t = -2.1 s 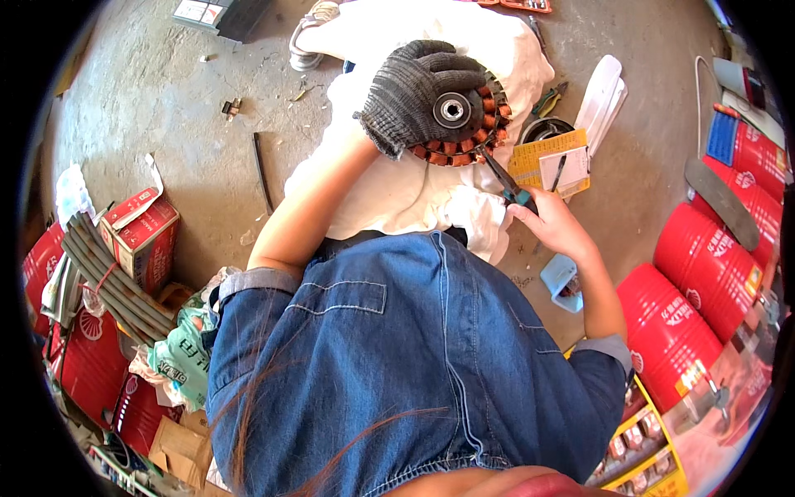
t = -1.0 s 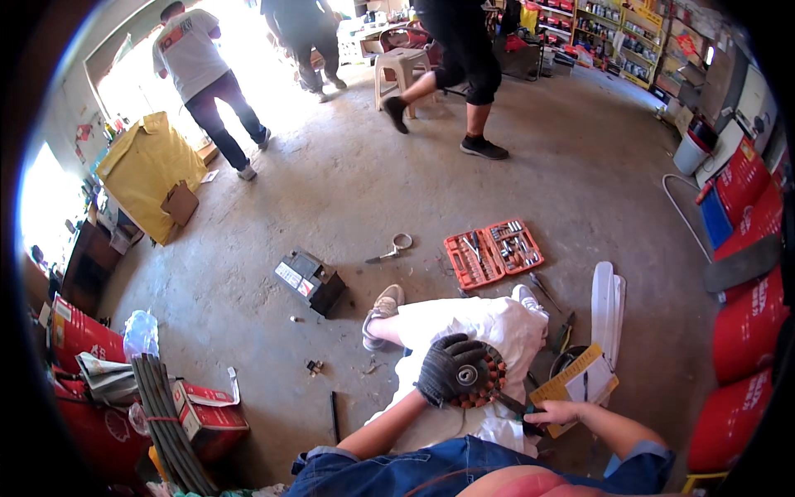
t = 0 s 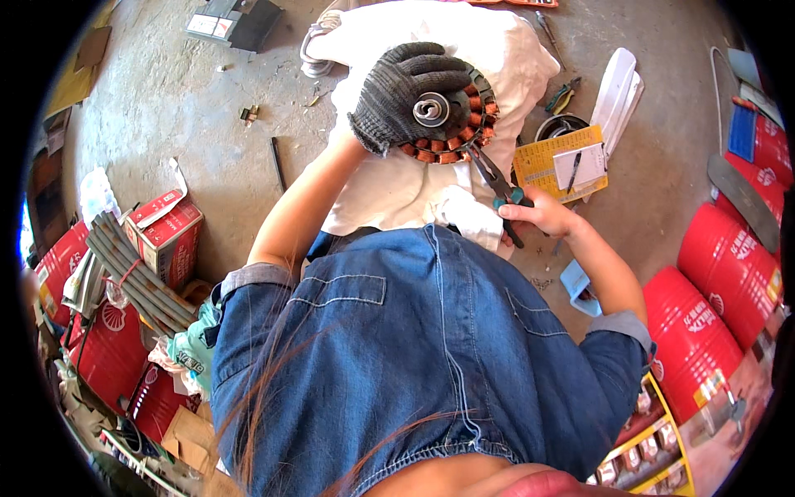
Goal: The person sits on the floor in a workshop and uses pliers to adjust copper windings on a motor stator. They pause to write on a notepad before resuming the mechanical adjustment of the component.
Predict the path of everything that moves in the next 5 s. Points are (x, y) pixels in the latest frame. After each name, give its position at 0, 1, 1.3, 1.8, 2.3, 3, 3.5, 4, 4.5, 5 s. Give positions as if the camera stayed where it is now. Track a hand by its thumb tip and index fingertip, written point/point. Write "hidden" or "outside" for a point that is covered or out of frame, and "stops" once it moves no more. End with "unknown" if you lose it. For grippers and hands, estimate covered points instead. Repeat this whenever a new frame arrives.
motor stator with copper windings: (443, 112) (443, 113) (443, 112) (445, 112) (443, 112) (441, 113) (442, 114) (436, 112) (438, 114) (458, 123)
green-handled long-nose pliers: (503, 189) (483, 204) (499, 199) (514, 190) (502, 196) (459, 224) (434, 202) stops
yellow clipboard with notepad: (562, 166) (562, 166) (562, 166) (562, 166) (562, 166) (562, 166) (562, 166) (562, 166) (566, 166) (623, 170)
black marker pen: (574, 171) (574, 171) (574, 171) (574, 171) (574, 171) (574, 171) (574, 171) (558, 167) (571, 206) (635, 254)
left hand: (454, 113)/(467, 80) (450, 109)/(460, 84) (455, 110)/(461, 80) (457, 118)/(470, 80) (454, 116)/(468, 80) (454, 117)/(460, 79) (443, 112)/(448, 78) (433, 113)/(440, 76) (434, 114)/(449, 77) (487, 76)/(535, 6)
right hand: (500, 210)/(498, 220) (486, 231)/(481, 233) (499, 226)/(502, 232) (514, 211)/(511, 210) (503, 215)/(495, 229) (470, 247)/(478, 214) (560, 156)/(571, 158) (552, 169)/(560, 174) (564, 191)/(559, 194) (630, 233)/(623, 232)

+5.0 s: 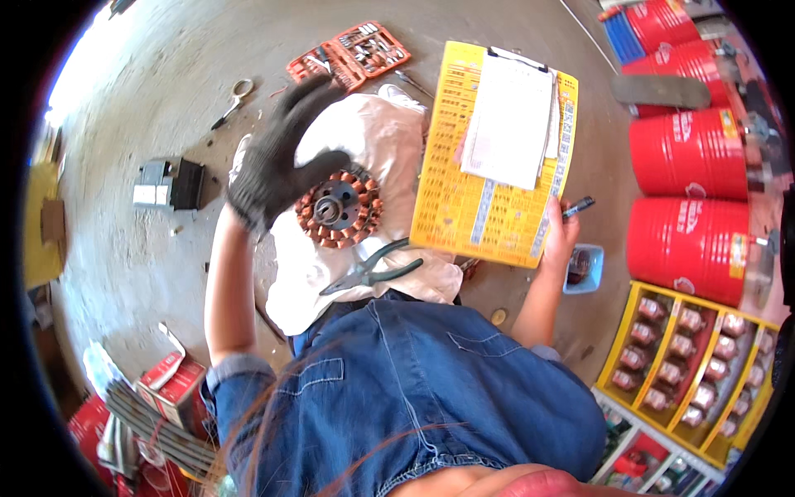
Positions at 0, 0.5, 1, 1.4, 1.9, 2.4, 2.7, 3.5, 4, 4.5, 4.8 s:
yellow clipboard with notepad: (496, 155) (356, 231) (366, 233) stops
black marker pen: (571, 211) (519, 226) (419, 144) (416, 152) (418, 147) (396, 182) (356, 186) (355, 189) (358, 189) stops
left hand: (343, 160)/(341, 90) (323, 106)/(309, 112) (341, 103)/(330, 108) stops
right hand: (553, 198)/(547, 202) (533, 194)/(492, 195) (386, 132)/(390, 129) (381, 141)/(400, 147) (387, 136)/(405, 143) (366, 163)/(375, 161) (330, 173)/(346, 175) (327, 176)/(346, 177) (329, 178)/(348, 180) (333, 173)/(352, 177) (333, 170)/(353, 175)

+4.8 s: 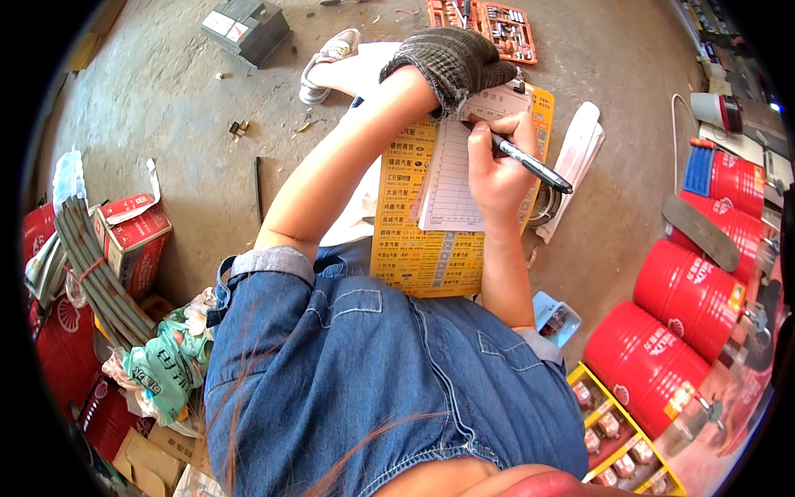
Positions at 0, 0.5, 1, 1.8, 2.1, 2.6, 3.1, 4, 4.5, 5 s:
yellow clipboard with notepad: (455, 190) (452, 191) (461, 186) (451, 165) (457, 171) (462, 163) (470, 191) (459, 191) stops
black marker pen: (518, 157) (520, 156) (617, 209) hidden hidden hidden (722, 399) (539, 181) (532, 186) (534, 190)
left hand: (510, 74)/(483, 64) (509, 77)/(483, 66) (496, 75)/(477, 68) (476, 56)/(458, 51) (458, 52)/(442, 47) (475, 65)/(458, 60) (506, 88)/(486, 78) (512, 85)/(484, 84) (512, 84)/(483, 83) (513, 80)/(492, 72)
right hand: (479, 121)/(493, 138) (479, 121)/(491, 138) (620, 156)/(617, 135) unknown

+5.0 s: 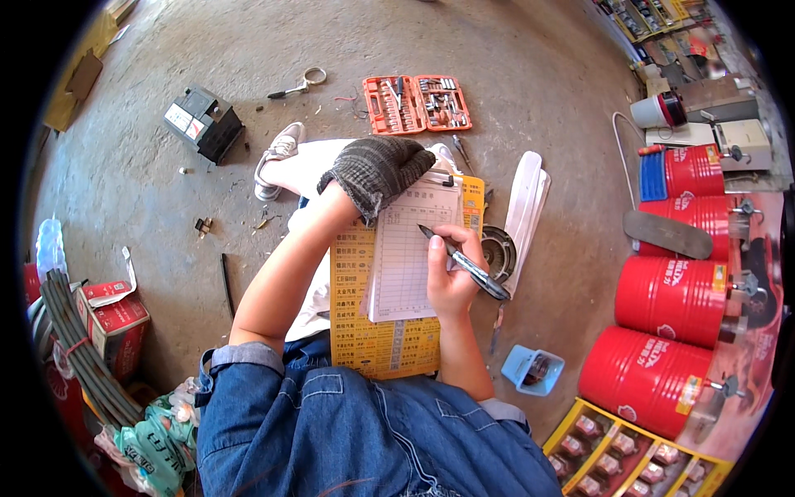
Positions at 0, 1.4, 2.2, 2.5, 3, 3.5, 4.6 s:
black marker pen: (465, 262) (431, 232) (436, 232) (436, 231) (441, 231) (440, 261) (428, 258)
left hand: (430, 161)/(413, 155) (412, 157)/(403, 149) (412, 158)/(402, 150) (412, 158)/(402, 150) (410, 158)/(400, 150) (415, 156)/(406, 149) (415, 155)/(404, 148)
right hand: (434, 238)/(438, 232) (401, 210)/(411, 211) (404, 208)/(415, 213) (405, 209)/(415, 213) (414, 210)/(419, 217) (403, 238)/(409, 232) (393, 231)/(408, 237)

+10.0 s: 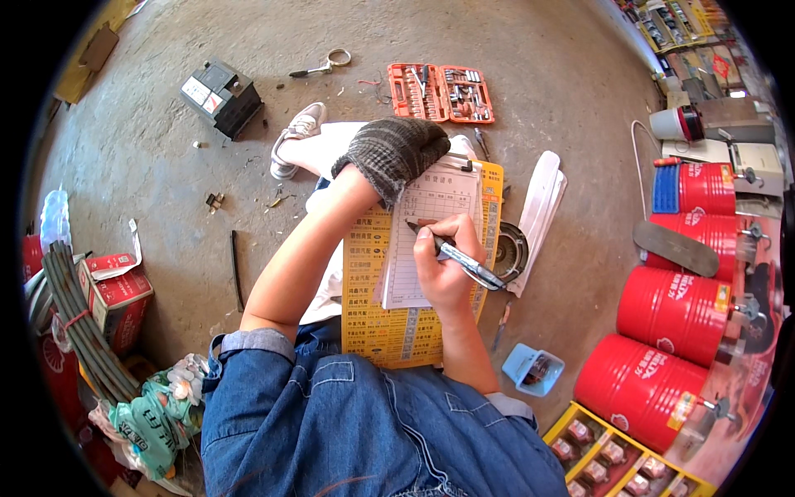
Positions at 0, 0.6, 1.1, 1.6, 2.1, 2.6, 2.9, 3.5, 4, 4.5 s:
yellow clipboard with notepad: (415, 265) (415, 265) (414, 266) (415, 266) (418, 266) (416, 261) (416, 251) (516, 255) (489, 252) (498, 253)
black marker pen: (455, 255) (463, 254) (464, 255) (464, 255) (498, 268) (510, 318) (487, 336) (529, 297) (497, 286) (510, 263)
right hand: (423, 226)/(436, 237) (431, 224)/(442, 234) (431, 225)/(442, 236) (430, 226)/(442, 237) (480, 234)/(483, 243) (515, 284)/(519, 268) (480, 300)/(476, 303) (530, 287)/(526, 289) (498, 283)/(501, 292) (500, 267)/(502, 276)

